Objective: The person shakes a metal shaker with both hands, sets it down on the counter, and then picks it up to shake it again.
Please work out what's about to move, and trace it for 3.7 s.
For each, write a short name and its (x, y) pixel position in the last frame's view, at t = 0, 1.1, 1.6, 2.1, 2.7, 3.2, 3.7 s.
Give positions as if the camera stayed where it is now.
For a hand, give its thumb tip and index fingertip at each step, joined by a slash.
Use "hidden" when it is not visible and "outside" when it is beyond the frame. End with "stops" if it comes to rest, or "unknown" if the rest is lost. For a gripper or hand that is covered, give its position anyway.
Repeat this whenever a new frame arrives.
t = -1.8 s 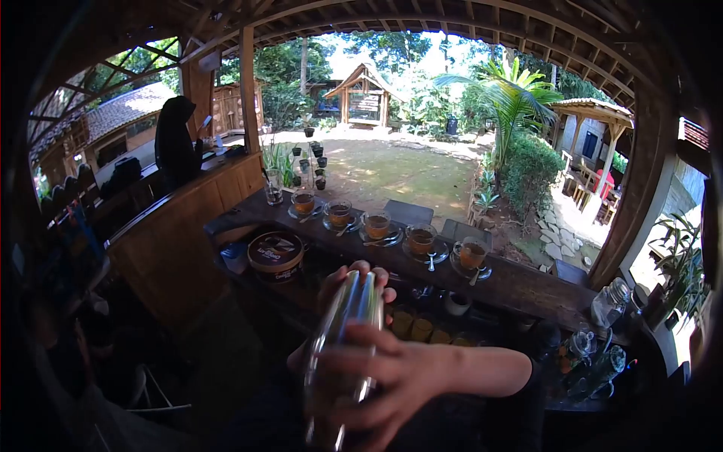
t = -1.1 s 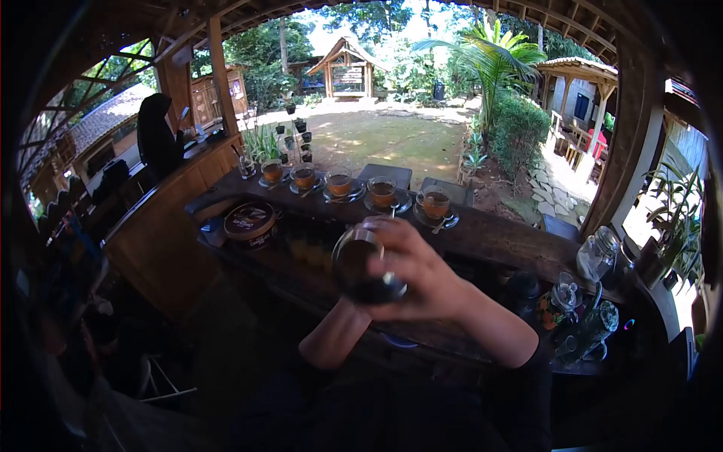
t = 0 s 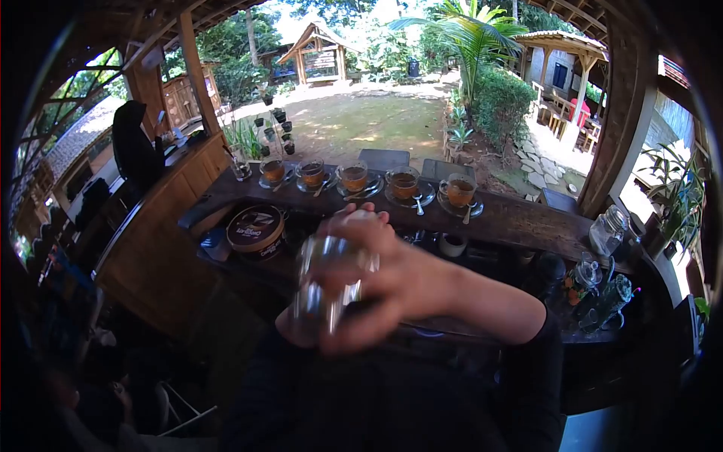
metal cocktail shaker: (332, 277) (269, 291) (335, 244) (406, 260) (413, 348) (304, 293) (250, 243)
left hand: (328, 217)/(350, 209) (277, 208)/(291, 208) (318, 235)/(333, 221) (387, 252)/(401, 235) (361, 246)/(386, 241) (286, 243)/(307, 234) (264, 248)/(278, 237)
right hand: (352, 310)/(329, 316) (278, 341)/(258, 383) (340, 284)/(325, 233) (421, 302)/(438, 280) (442, 380)/(446, 395) (318, 335)/(293, 313) (250, 290)/(237, 239)

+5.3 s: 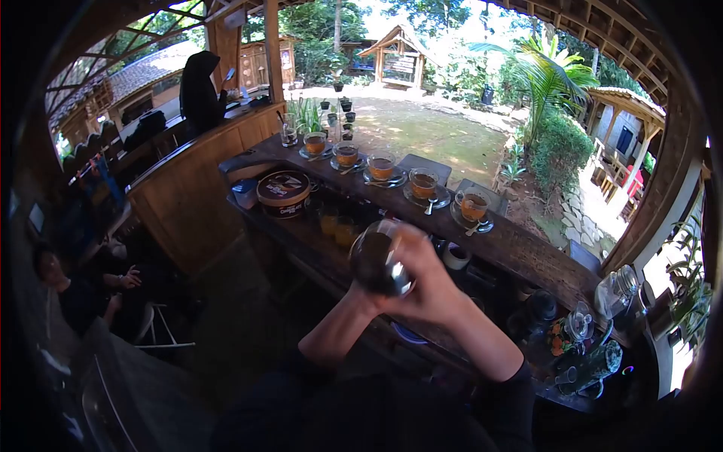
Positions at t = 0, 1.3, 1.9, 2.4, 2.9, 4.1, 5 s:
metal cocktail shaker: (382, 260) (270, 182) (239, 217) (279, 227) (365, 230) (292, 195) (490, 254)
left hand: (380, 246)/(396, 238) (283, 187)/(294, 181) (262, 171)/(277, 172) (295, 185)/(309, 183) (356, 225)/(380, 214) (311, 173)/(326, 171) (468, 230)/(483, 250)
right hand: (377, 310)/(381, 269) (246, 216)/(243, 180) (226, 251)/(199, 220) (276, 267)/(249, 261) (359, 283)/(344, 250) (277, 228)/(253, 209) (459, 285)/(530, 267)

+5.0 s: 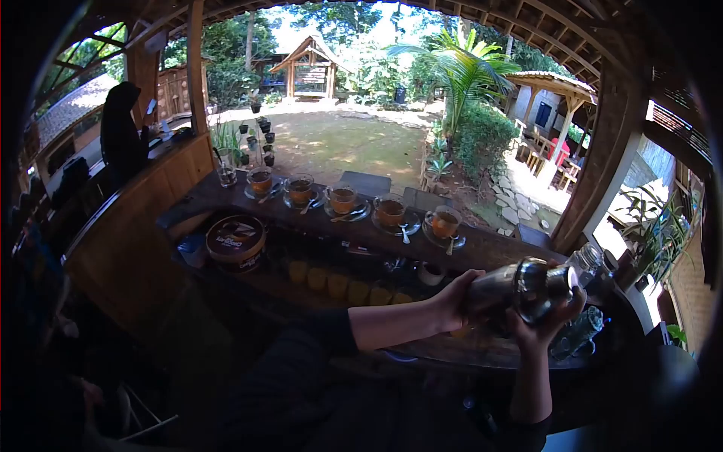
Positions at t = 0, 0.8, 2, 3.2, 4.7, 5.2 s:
metal cocktail shaker: (522, 289) (603, 308) (560, 280) (554, 314) (607, 363) (554, 374)
left hand: (487, 268)/(502, 281) (585, 293)/(588, 308) (530, 261)/(539, 269) (528, 253)/(540, 270) (603, 300)/(606, 309) (554, 280)/(563, 294)
right hand: (507, 324)/(571, 299) (609, 328)/(621, 316) (562, 303)/(611, 287) (558, 326)/(595, 304) (574, 371)/(632, 367) (505, 420)/(576, 392)

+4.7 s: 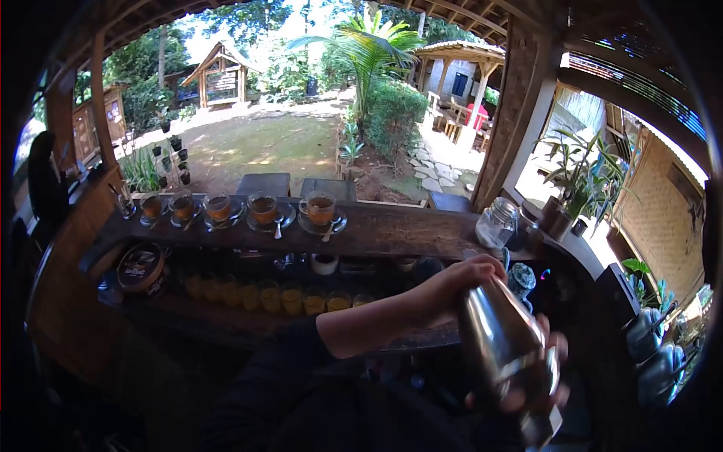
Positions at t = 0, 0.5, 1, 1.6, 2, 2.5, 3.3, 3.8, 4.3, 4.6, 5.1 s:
metal cocktail shaker: (511, 350) (371, 389) (315, 347) (352, 271) (444, 280) (517, 357) (550, 321) (528, 378) (472, 345) (380, 386) (379, 355)
left hand: (486, 268)/(501, 278) (358, 261)/(391, 275) (273, 249)/(304, 263) (318, 241)/(341, 259) (388, 233)/(418, 250) (515, 267)/(532, 279) (513, 258)/(525, 266) (513, 283)/(529, 291) (437, 245)/(466, 262) (392, 252)/(434, 274) (371, 238)/(409, 256)
right hand: (463, 363)/(552, 355) (334, 436)/(384, 427) (289, 326)/(379, 297) (320, 302)/(418, 281) (408, 333)/(486, 308) (510, 278)/(577, 267) (530, 330)/(600, 309) (503, 411)/(559, 343) (439, 382)/(530, 337) (319, 428)/(405, 440) (339, 345)/(409, 350)

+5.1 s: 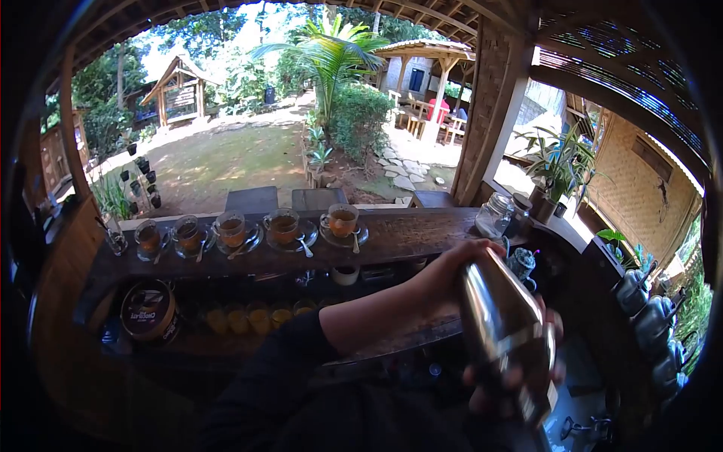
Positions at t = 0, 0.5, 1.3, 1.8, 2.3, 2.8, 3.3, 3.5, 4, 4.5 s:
metal cocktail shaker: (508, 330) (522, 256) (504, 250) (427, 255) (307, 309) (255, 379) (345, 334) (457, 319) (553, 315) (540, 299)
left hand: (482, 248)/(500, 257) (482, 237)/(496, 247) (472, 236)/(484, 240) (371, 256)/(395, 254) (219, 301)/(248, 290) (154, 317)/(185, 296) (285, 277)/(315, 268) (383, 260)/(409, 256) (524, 250)/(530, 249) (504, 252)/(512, 255)
right hand: (468, 336)/(542, 315) (513, 283)/(574, 268) (507, 279)/(523, 247) (445, 286)/(505, 241) (308, 340)/(371, 270) (235, 379)/(264, 309) (383, 379)/(400, 350) (451, 365)/(499, 329) (533, 339)/(578, 293) (539, 327)/(574, 279)

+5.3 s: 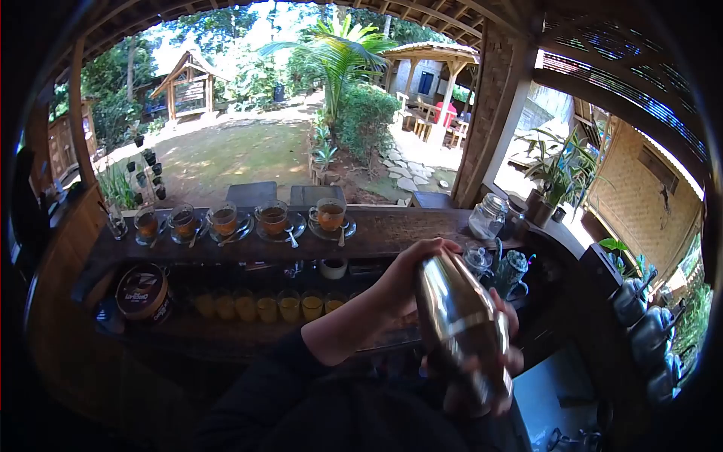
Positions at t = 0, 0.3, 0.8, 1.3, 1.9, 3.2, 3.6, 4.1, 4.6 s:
metal cocktail shaker: (463, 328) (422, 348) (391, 339) (468, 290) (531, 331) (461, 307) (406, 309) (428, 250) (497, 265)
left hand: (436, 244)/(458, 253) (410, 247)/(433, 259) (379, 250)/(407, 261) (434, 266)/(448, 274) (508, 266)/(519, 272) (437, 236)/(457, 244) (396, 234)/(418, 244) (402, 233)/(416, 241) (453, 243)/(465, 254)
right hand: (437, 350)/(499, 350) (376, 375)/(466, 375) (366, 381)/(425, 391) (447, 332)/(511, 305) (515, 345)/(567, 332) (439, 338)/(493, 335) (385, 346)/(430, 364) (403, 281)/(450, 253) (488, 291)/(522, 260)

